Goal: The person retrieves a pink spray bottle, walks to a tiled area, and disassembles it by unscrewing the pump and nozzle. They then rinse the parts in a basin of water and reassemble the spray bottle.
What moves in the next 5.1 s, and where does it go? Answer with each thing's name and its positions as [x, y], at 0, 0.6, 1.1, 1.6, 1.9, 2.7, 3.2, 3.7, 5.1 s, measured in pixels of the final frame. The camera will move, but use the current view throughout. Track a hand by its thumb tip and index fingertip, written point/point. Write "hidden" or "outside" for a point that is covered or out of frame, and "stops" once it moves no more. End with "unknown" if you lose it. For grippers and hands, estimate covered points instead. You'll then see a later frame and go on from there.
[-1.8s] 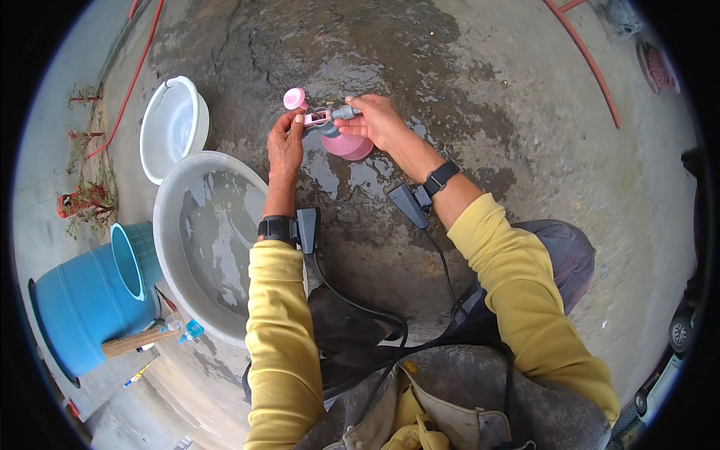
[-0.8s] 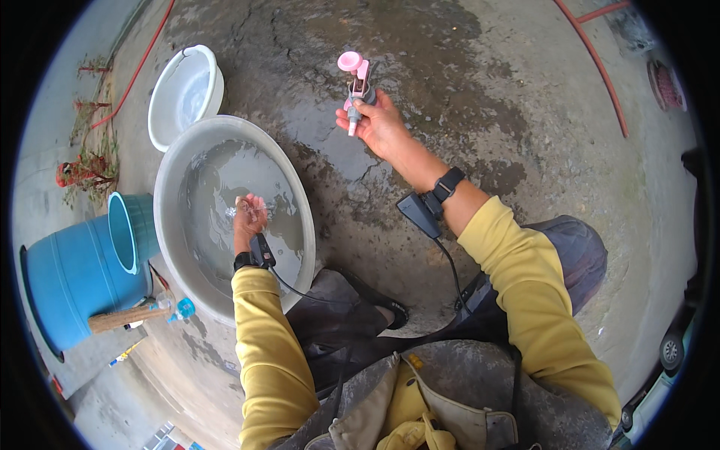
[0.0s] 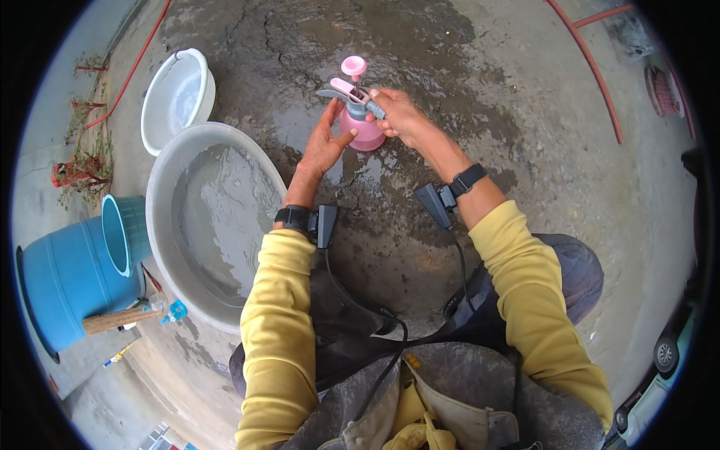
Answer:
pink plastic bottle body: [363, 133] [372, 135] [375, 159] [382, 150] [379, 150] [361, 137] [366, 134] [367, 131] [354, 142]
grey and pink sprayer pump head: [356, 99] [354, 109] [363, 107] [393, 108] [384, 105] [368, 111] [377, 106] [377, 102] [348, 79]
left hand: [357, 128]/[337, 101] [374, 126]/[353, 109] [377, 130]/[356, 120] [322, 131]/[331, 126] [350, 126]/[357, 132] [231, 189]/[234, 191] [266, 189]/[270, 209] [324, 174]/[321, 164] [369, 154]/[326, 119]
right hand: [370, 92]/[361, 95] [384, 107]/[377, 102] [355, 130]/[359, 105] [389, 125]/[380, 112] [372, 120]/[375, 100] [358, 130]/[358, 103] [369, 125]/[366, 101] [366, 118]/[375, 95] [408, 70]/[417, 69]

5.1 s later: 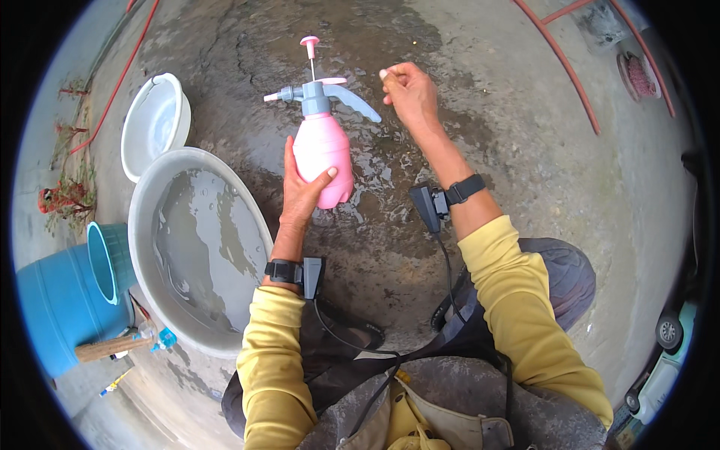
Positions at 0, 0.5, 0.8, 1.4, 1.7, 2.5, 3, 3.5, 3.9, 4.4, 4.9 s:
pink plastic bottle body: [324, 160] [342, 177] [328, 175] [333, 159] [332, 159] [336, 181] [338, 170] [331, 182] [297, 157] [291, 153] [316, 148]
grey and pink sprayer pump head: [314, 97] [348, 103] [343, 94] [351, 103] [359, 113] [367, 120] [365, 114] [405, 80] [421, 77] [407, 105] [396, 128]
left hand: [338, 170]/[296, 138] [326, 186]/[328, 155] [286, 173]/[336, 163] [340, 185]/[307, 133] [336, 192]/[308, 134] [338, 200]/[316, 148] [344, 190]/[310, 141] [302, 173]/[325, 171] [258, 146]/[302, 143] [252, 145]/[300, 142] [329, 167]/[287, 122]
right hand: [373, 82]/[382, 80] [339, 113]/[331, 96] [343, 95]/[318, 94] [353, 80]/[354, 104] [369, 122]/[354, 102] [374, 135]/[357, 115] [362, 111]/[365, 107] [414, 91]/[407, 68] [416, 84]/[419, 81] [405, 105]/[409, 106] [324, 104]/[324, 114]

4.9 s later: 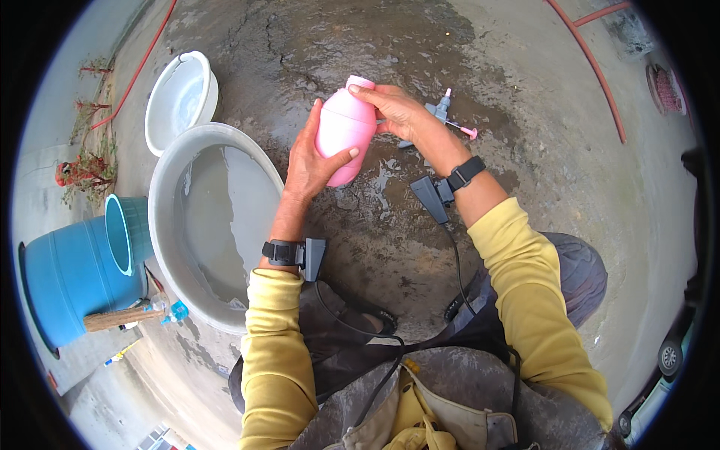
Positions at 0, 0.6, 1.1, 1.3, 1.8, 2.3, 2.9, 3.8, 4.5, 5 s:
pink plastic bottle body: [345, 130] [354, 117] [355, 100] [373, 83] [358, 104] [341, 131] [334, 107] [348, 122] [342, 130] [341, 130]
left hand: [358, 150]/[318, 103] [228, 216]/[237, 211] [338, 123]/[325, 96] [307, 128]/[310, 120] [221, 176]/[235, 167] [322, 111]/[348, 111] [371, 136]/[321, 100] [221, 160]/[223, 156] [343, 132]/[312, 108] [360, 151]/[314, 108]
right hand: [356, 88]/[355, 97] [389, 78]/[382, 86] [410, 74]/[391, 80] [426, 75]/[400, 76] [401, 67]/[392, 69] [376, 75]/[368, 78] [350, 81]/[361, 77] [374, 60]/[364, 72] [362, 73]/[349, 85] [328, 98]/[334, 85]

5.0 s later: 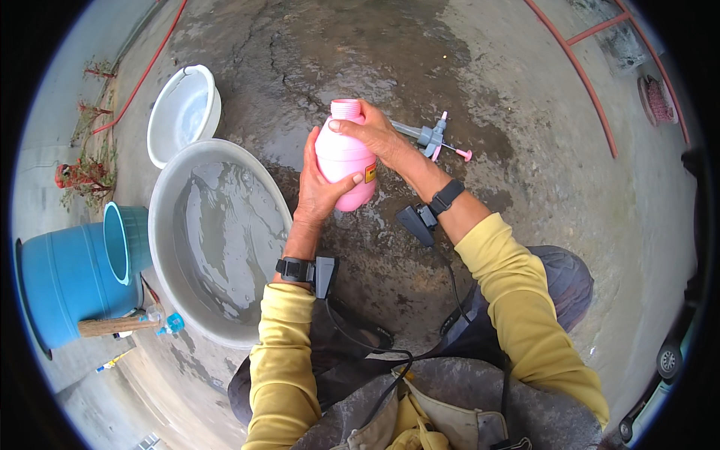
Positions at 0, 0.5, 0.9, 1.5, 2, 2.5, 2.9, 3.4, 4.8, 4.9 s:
pink plastic bottle body: [347, 156] [327, 143] [334, 146] [331, 144] [336, 153] [335, 163] [335, 163] [335, 163] [442, 103] [440, 103]
grey and pink sprayer pump head: [432, 137] [432, 137] [432, 137] [432, 137] [429, 136] [418, 100] [406, 92] [399, 103] [322, 143] [321, 146]
left hand: [361, 174]/[318, 131] [350, 174]/[292, 123] [359, 169]/[304, 124] [350, 162]/[307, 132] [345, 172]/[300, 156] [256, 156]/[244, 151] [229, 232]/[237, 227] [367, 109]/[385, 78] [313, 136]/[333, 141] [309, 138]/[332, 144]
right hand: [332, 122]/[337, 109] [367, 107]/[361, 107] [336, 130]/[333, 108] [434, 100]/[432, 97] [435, 155]/[433, 128] [419, 119]/[417, 114] [413, 106]/[410, 105] [404, 118]/[399, 118] [450, 94]/[450, 74] [453, 87]/[455, 67]

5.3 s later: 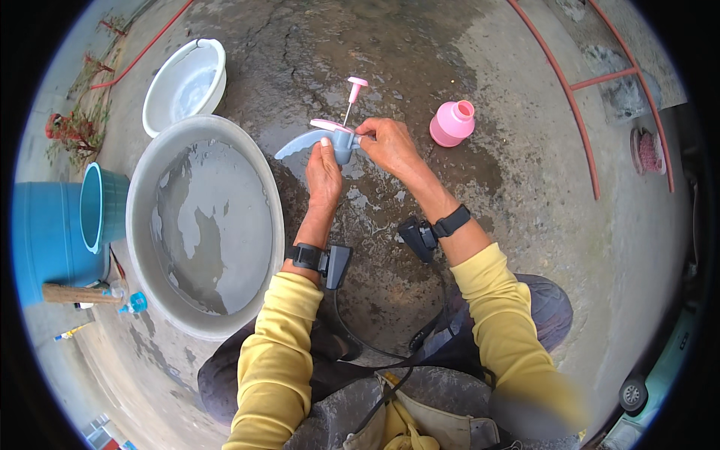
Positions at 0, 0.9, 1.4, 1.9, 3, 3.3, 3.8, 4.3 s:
grey and pink sprayer pump head: [341, 142] [353, 137] [358, 140] [368, 136] [370, 130] [362, 109] [359, 122] [353, 128]
left hand: [324, 138]/[335, 149] [306, 128]/[303, 127] [301, 125]/[301, 128] [263, 126]/[275, 126] [314, 142]/[323, 138] [340, 153]/[338, 138] [352, 157]/[356, 158] [334, 135]/[365, 159]
right hand: [360, 139]/[361, 133] [365, 141]/[362, 127] [367, 133]/[364, 130] [376, 128]/[372, 126] [382, 128]/[378, 110] [391, 95]/[378, 100] [369, 114]/[372, 97] [359, 116]/[369, 90]

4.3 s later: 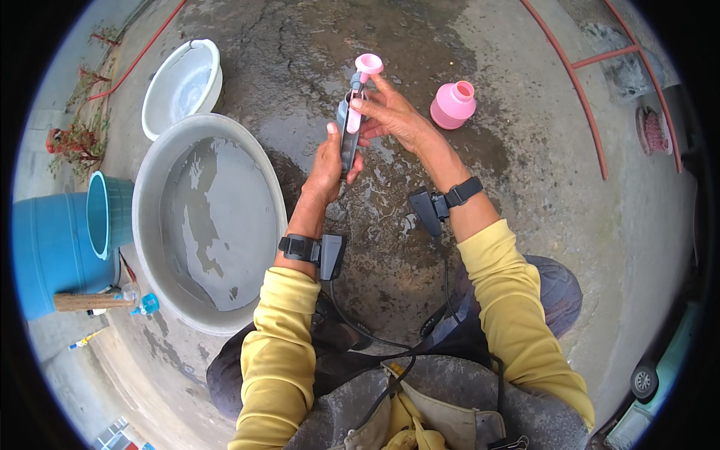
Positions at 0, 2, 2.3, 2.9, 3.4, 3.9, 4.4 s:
grey and pink sprayer pump head: [350, 115] [369, 117] [363, 115] [363, 111] [375, 108] stops
left hand: [331, 123]/[364, 145] [348, 134]/[353, 130] [351, 134]/[357, 127] [345, 135]/[344, 150] [350, 153]/[357, 125] [336, 140]/[339, 124] [229, 196]/[239, 196]
right hand: [354, 102]/[364, 76] [360, 90]/[384, 83] [356, 87]/[381, 83] [358, 81]/[380, 76] [368, 75]/[387, 74] [364, 73]/[382, 75] [368, 82]/[389, 81]

